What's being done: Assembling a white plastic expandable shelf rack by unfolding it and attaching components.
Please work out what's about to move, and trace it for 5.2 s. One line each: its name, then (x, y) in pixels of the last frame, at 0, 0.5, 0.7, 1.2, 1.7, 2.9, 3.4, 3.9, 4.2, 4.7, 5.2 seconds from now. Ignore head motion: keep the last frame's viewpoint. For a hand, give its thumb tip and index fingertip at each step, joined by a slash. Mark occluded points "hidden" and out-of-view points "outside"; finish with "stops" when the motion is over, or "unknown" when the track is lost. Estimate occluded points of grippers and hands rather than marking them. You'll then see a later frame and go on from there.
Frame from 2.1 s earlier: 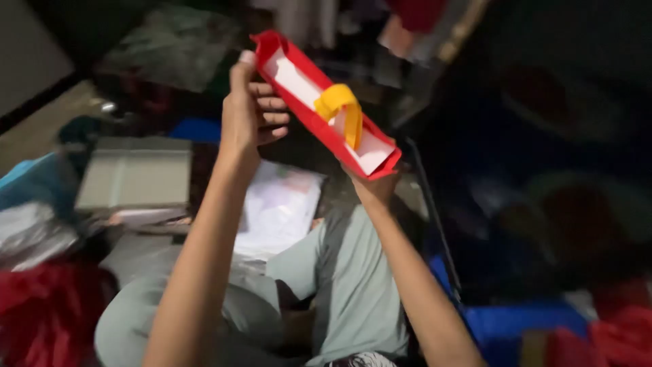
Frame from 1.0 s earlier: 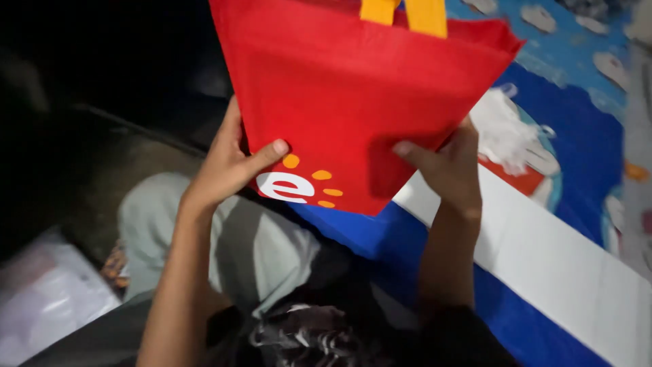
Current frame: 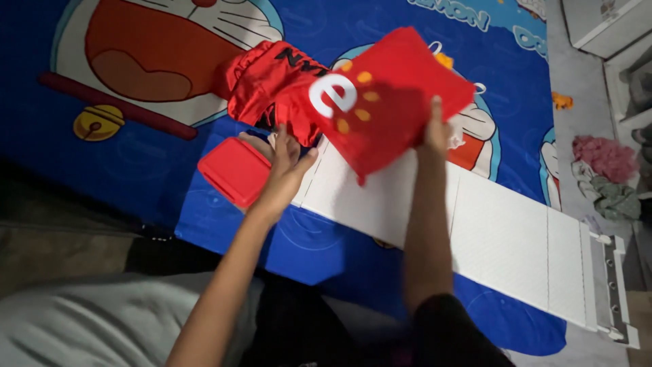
red tote bag with yellow handles: (387, 100) (362, 85) (362, 85) (362, 85) (362, 85) hidden hidden hidden hidden hidden hidden
white expandable shelf rack: (464, 224) (464, 224) (454, 213) (427, 192) (441, 196) (338, 113) hidden hidden hidden hidden hidden
left hand: (315, 153)/(287, 127) (314, 184)/(282, 167) (322, 182)/(298, 193) (315, 163)/(309, 170) (327, 162)/(321, 175) outside unknown
right hand: (439, 98)/(425, 111) (382, 186)/(394, 158) (352, 249)/(361, 186) (429, 193)/(440, 168) (521, 245)/(549, 279) (459, 248)/(529, 170) unknown

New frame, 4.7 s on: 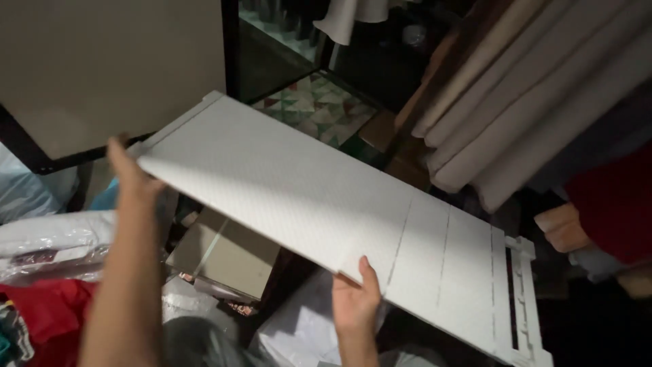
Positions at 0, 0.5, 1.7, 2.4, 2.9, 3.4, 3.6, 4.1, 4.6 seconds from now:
white expandable shelf rack: (341, 214) (337, 184) (333, 175) (332, 166) (348, 179) stops
left hand: (117, 132)/(142, 123) (294, 185)/(287, 173) (286, 182)/(274, 165) (288, 178)/(277, 157) (286, 180)/(275, 159) (284, 183)/(271, 161) stops
right hand: (362, 259)/(366, 241) (332, 209)/(333, 195) (537, 325)/(493, 287) (479, 298)/(480, 266) outside/(623, 365) outside outside outside outside/(579, 349)

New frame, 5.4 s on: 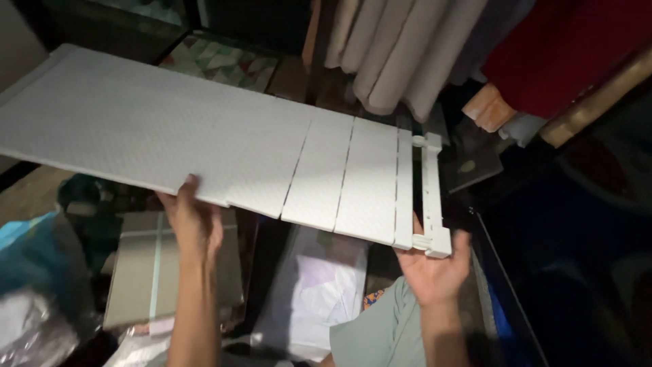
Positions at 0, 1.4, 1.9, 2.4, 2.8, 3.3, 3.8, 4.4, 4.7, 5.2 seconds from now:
white expandable shelf rack: (232, 148) (155, 224) (148, 231) (152, 244) (157, 246) (157, 242) (164, 244) (172, 244) (172, 245) (177, 240)
thick stack of white plastic slats: (260, 155) (227, 203) (234, 223) (244, 206) (250, 154) (194, 238) (191, 239) (197, 178) (143, 174) (133, 244)
pair of white plastic slats: (344, 175) (283, 183) (290, 215) (290, 264) (290, 248) (300, 243) (298, 244) (310, 243) (308, 236) (299, 242)
left hand: (196, 182)/(159, 161) (181, 271)/(177, 256) (179, 271)/(160, 261) (179, 291)/(151, 277) (182, 289)/(152, 276) (174, 286)/(154, 271) (125, 310)/(160, 268) (128, 307)/(166, 267) (129, 307)/(167, 265) (125, 315)/(141, 279)
right hand: (447, 234)/(425, 216) (224, 252)/(230, 232) (243, 283)/(249, 259) (273, 215)/(249, 195) (266, 148)/(262, 139) (215, 270)/(188, 262) (205, 301)/(183, 262) (203, 192)/(210, 163) (187, 198)/(175, 161) (157, 308)/(123, 266)

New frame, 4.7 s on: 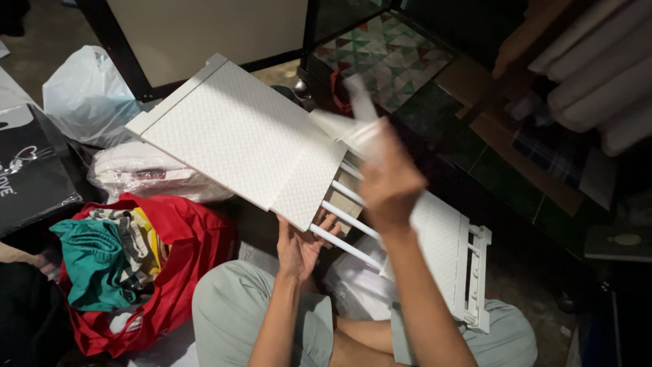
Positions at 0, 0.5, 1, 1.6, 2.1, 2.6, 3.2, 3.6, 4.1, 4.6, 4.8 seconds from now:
white expandable shelf rack: (324, 188) (325, 186) (324, 190) (334, 181) (334, 177) (336, 188) (327, 180) (329, 175) (330, 187) (333, 188) (336, 179)
thick stack of white plastic slats: (357, 122) (308, 172) (345, 124) (277, 142) (278, 131) (301, 102) (303, 93) (319, 67) (290, 112) (291, 80) (252, 116)
pair of white plastic slats: (438, 245) (421, 244) (426, 249) (420, 244) (422, 238) (431, 237) (427, 224) (430, 219) (439, 213) (426, 231) (432, 232)
left hand: (279, 216)/(312, 201) (269, 220)/(288, 201) (284, 212)/(306, 219) (212, 182)/(240, 166) (227, 179)/(246, 172) (237, 181)/(215, 171) (235, 181)/(209, 164) (234, 183)/(209, 165) (236, 180)/(213, 163) (227, 183)/(217, 166) (241, 183)/(228, 169)
right hand: (375, 156)/(385, 123) (298, 228)/(296, 185) (344, 158)/(361, 132) (261, 200)/(261, 158) (264, 192)/(265, 139) (324, 132)/(303, 98) (329, 129)/(300, 94) (327, 71)/(329, 46) (325, 117)/(285, 110) (308, 123)/(284, 94) (256, 146)/(228, 127)

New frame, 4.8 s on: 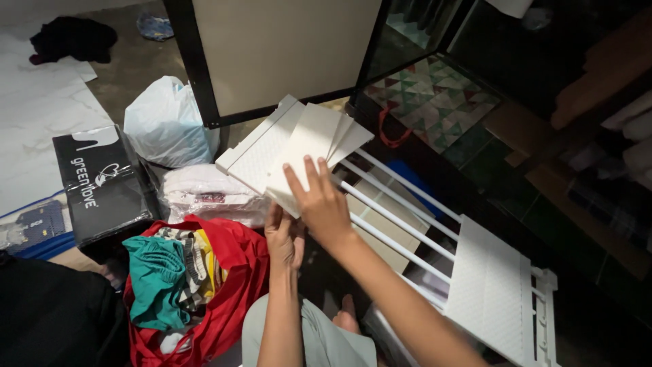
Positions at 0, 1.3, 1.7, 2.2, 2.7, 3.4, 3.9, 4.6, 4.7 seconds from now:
white expandable shelf rack: (379, 216) (379, 219) (373, 217) (373, 216) (380, 224) (390, 228) (387, 212) (366, 209) (367, 208)
thick stack of white plastic slats: (311, 153) (314, 151) (377, 99) (442, 169) (497, 285) outside outside outside outside
pair of white plastic slats: (486, 285) (488, 285) (491, 258) (510, 283) (542, 311) (488, 294) (474, 278) (484, 286) (500, 282)
single white plastic slat: (267, 148) (263, 158) (272, 156) (276, 150) (300, 163) hidden hidden (334, 140) (328, 141)
left hand: (287, 212)/(277, 198) (290, 213)/(283, 200) (290, 211)/(282, 197) (307, 230)/(286, 213) (468, 292)/(467, 276) (553, 354)/(551, 312) (531, 329)/(531, 287) (461, 267)/(436, 232) (457, 267)/(434, 235)
right hand: (311, 181)/(289, 161) (319, 178)/(301, 158) (378, 110)/(399, 85) (435, 204)/(445, 186) (482, 336)/(482, 326) outside outside (522, 339)/(543, 311) (459, 334)/(484, 293)

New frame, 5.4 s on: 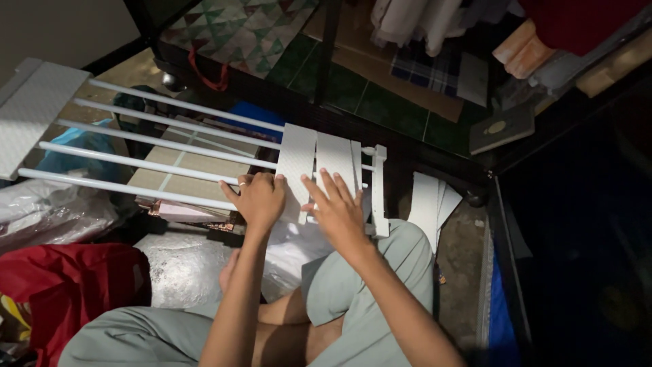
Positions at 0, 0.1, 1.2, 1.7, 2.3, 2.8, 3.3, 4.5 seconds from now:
white expandable shelf rack: (188, 153) (186, 154) (176, 154) (182, 153) (182, 152) (204, 151) (191, 148) (239, 165)
pair of white plastic slats: (318, 171) (319, 170) (311, 140) (316, 129) (366, 96) (438, 205) (425, 198) (425, 198)
single white plastic slat: (36, 117) (34, 119) (15, 115) (50, 91) (51, 86) (53, 86) (56, 86) (46, 114)
left hand: (280, 177)/(273, 184) (279, 176)/(271, 186) (286, 156)/(291, 165) (299, 149)/(309, 151) (318, 180)/(302, 170) (372, 191)/(365, 167) (332, 172)/(321, 150) outside
right hand: (311, 210)/(305, 180) (343, 199)/(322, 164) (336, 166)/(322, 145) (335, 147)/(330, 122) (393, 104)/(396, 94) (451, 236)/(447, 219) (440, 231)/(429, 203) outside

